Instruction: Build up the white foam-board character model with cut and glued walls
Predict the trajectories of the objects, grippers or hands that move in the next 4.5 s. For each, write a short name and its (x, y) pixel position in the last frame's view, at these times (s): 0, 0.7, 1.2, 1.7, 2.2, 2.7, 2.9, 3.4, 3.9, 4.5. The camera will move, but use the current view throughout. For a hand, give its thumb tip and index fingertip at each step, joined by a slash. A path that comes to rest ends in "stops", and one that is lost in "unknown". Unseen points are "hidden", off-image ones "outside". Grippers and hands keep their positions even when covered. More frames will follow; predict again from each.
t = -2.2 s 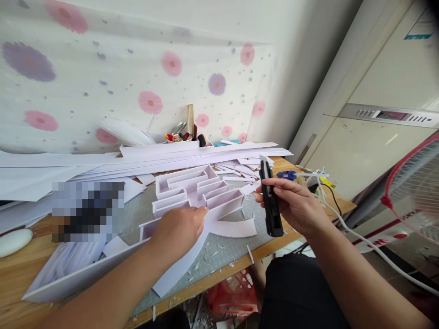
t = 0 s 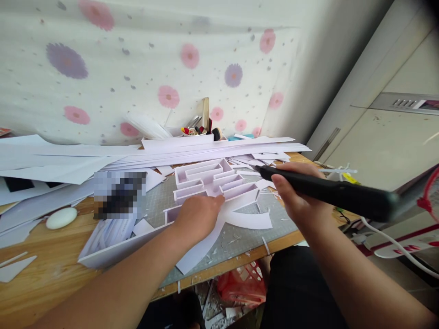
black utility knife: (322, 190) (278, 199) stops
long white foam-board strip: (154, 238) (194, 229) (214, 225) (197, 205) (164, 218) (162, 221) (160, 223) (164, 223) (147, 237) (142, 240)
small white foam-board wall piece: hidden hidden hidden (271, 175) (254, 185) (242, 206) (240, 202) (242, 201) stops
left hand: (216, 208)/(218, 207) (223, 210)/(227, 206) (233, 247)/(229, 194) (202, 226)/(189, 189) (166, 234)/(158, 201) (165, 233)/(158, 203) (160, 236)/(154, 207) (169, 229)/(174, 204) (135, 247)/(135, 234) (122, 249)/(118, 250)
right hand: (271, 178)/(272, 172) (250, 237)/(244, 190) (282, 247)/(254, 188) (266, 182)/(261, 162) (262, 185)/(252, 174) (245, 198)/(237, 200) (246, 195)/(238, 198) (224, 202)/(219, 197) (217, 209)/(214, 209) (210, 213)/(206, 213)

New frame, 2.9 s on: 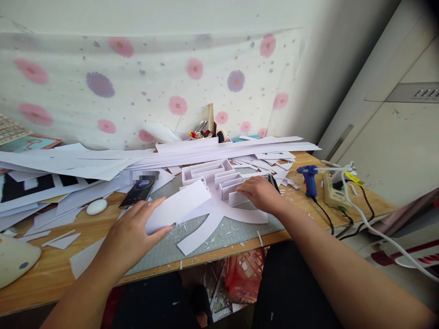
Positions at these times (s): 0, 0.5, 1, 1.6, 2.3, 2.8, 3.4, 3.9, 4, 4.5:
black utility knife: (273, 183) (273, 183) (273, 183) (273, 183) (273, 183) (273, 183) (273, 183) (283, 192) (275, 189) (202, 224)
long white foam-board strip: (168, 212) (170, 212) (158, 223) (155, 225) (161, 224) (161, 221) (164, 221) stops
left hand: (167, 222)/(163, 199) (174, 216)/(179, 197) (148, 229)/(149, 220) (140, 230)/(137, 232) (156, 226)/(150, 227) (160, 223)/(152, 225) stops
right hand: (244, 192)/(236, 194) (221, 197)/(217, 193) (217, 203)/(214, 204) (211, 207)/(208, 207) (210, 207)/(208, 207) (210, 206)/(206, 207) (275, 181)/(277, 180) (279, 186)/(272, 177) (280, 185)/(273, 171) (193, 230)/(193, 220)

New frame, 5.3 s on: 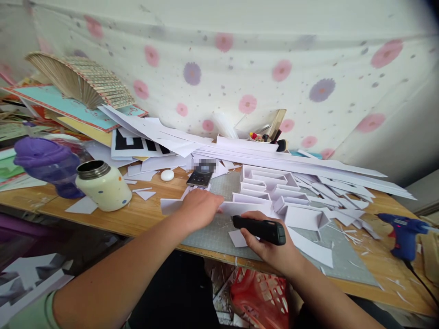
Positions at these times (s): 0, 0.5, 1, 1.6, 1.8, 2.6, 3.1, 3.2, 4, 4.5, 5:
black utility knife: (259, 228) (375, 206) outside outside outside (392, 262) (397, 268) (399, 270) (347, 229) (369, 221) (369, 221)
long white foam-board strip: (223, 208) (222, 209) (258, 200) (287, 203) (284, 205) (286, 208) (282, 202) (281, 200) (276, 192) (280, 212) (266, 167)
small white foam-board wall piece: hidden hidden hidden hidden hidden hidden hidden hidden hidden (348, 222) (338, 197)
left hand: (219, 209)/(216, 210) (220, 210)/(212, 210) (265, 203)/(255, 198) (295, 215)/(291, 186) (292, 216)/(287, 188) (300, 220)/(286, 197) (295, 215)/(281, 195) (294, 214)/(279, 195) (283, 203)/(282, 178) (296, 228)/(305, 199) (285, 183)/(294, 159)
right hand: (245, 231)/(241, 221) (328, 195)/(332, 179) (382, 233)/(409, 220) (390, 234)/(408, 229) (381, 230)/(399, 229) (345, 222)/(362, 220) (357, 231)/(366, 227) (361, 234)/(369, 229) (366, 223)/(342, 209) (336, 243)/(326, 196) (325, 199)/(341, 184)

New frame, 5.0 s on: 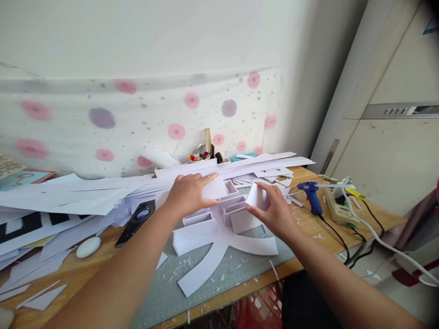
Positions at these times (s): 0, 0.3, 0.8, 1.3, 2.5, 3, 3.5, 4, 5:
black utility knife: (274, 210) (274, 210) (274, 210) (274, 210) (290, 208) (255, 243) (254, 244) (254, 254) (263, 227)
small white foam-board wall piece: (256, 196) (253, 202) (226, 227) (203, 231) (222, 227) (226, 237) (227, 243) (226, 246) (227, 249)
left hand: (216, 202)/(217, 177) (236, 194)/(235, 185) (209, 209)/(207, 206) (181, 210)/(185, 211) (236, 243)/(228, 211) (241, 261)/(232, 225) (241, 276)/(235, 230) (240, 281)/(234, 229) (244, 287)/(237, 233)
right hand: (248, 204)/(256, 184) (248, 211)/(249, 186) (247, 218)/(238, 203) (207, 223)/(207, 229) (283, 206)/(277, 193) (245, 255)/(254, 253) (246, 258)/(256, 255) (247, 264)/(259, 259) (260, 237)/(254, 227)

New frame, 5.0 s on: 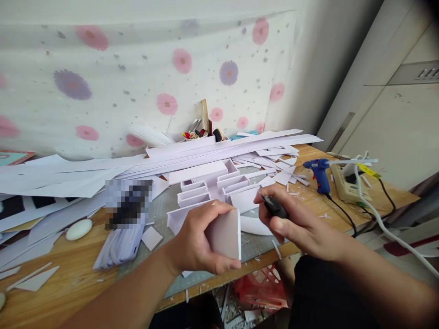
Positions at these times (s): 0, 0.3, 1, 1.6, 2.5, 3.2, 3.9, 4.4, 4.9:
black utility knife: (274, 209) (266, 231) (255, 241) (254, 236) (248, 253) (254, 238) (295, 220) (290, 213) (286, 208)
small white foam-board wall piece: (226, 234) (220, 228) (221, 230) (221, 230) (222, 231) (221, 227) (211, 209) (212, 221) (195, 197)
left hand: (247, 278)/(237, 215) (235, 269)/(235, 210) (234, 272)/(237, 212) (233, 274)/(236, 212) (235, 269)/(236, 214) (232, 269)/(234, 212) (221, 229)/(223, 194) (222, 203)/(228, 213) (192, 182)/(198, 170)
right hand: (268, 221)/(258, 208) (255, 218)/(250, 235) (238, 229)/(251, 251) (239, 229)/(254, 251) (236, 251)/(250, 272) (239, 230)/(252, 252) (273, 199)/(276, 217) (238, 214)/(231, 187) (187, 225)/(196, 191)

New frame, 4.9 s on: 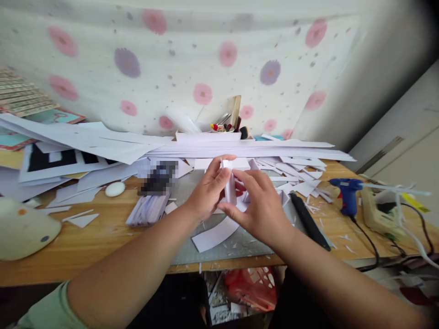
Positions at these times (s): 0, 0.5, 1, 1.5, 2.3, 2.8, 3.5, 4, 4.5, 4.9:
blue hot glue gun: (348, 192) (348, 192) (348, 192) (348, 192) (348, 192) (342, 189) (259, 207) (248, 218) stops
small white foam-board wall piece: (229, 185) (210, 208) (207, 211) (210, 209) (195, 202) (207, 176) (193, 169) stops
left hand: (231, 171)/(234, 161) (197, 194)/(197, 195) (200, 205)/(198, 207) (200, 204)/(195, 207) (204, 201)/(201, 206) (199, 184)/(196, 186) (194, 181)/(190, 187) (193, 182)/(188, 189) stops
right hand: (220, 208)/(230, 180) (224, 204)/(215, 202) (221, 205)/(214, 205) (231, 202)/(224, 205) (260, 187)/(256, 186) (344, 197)/(352, 194) (245, 218)/(252, 223) (240, 220)/(239, 224) (242, 222)/(242, 225) (245, 223)/(244, 226)

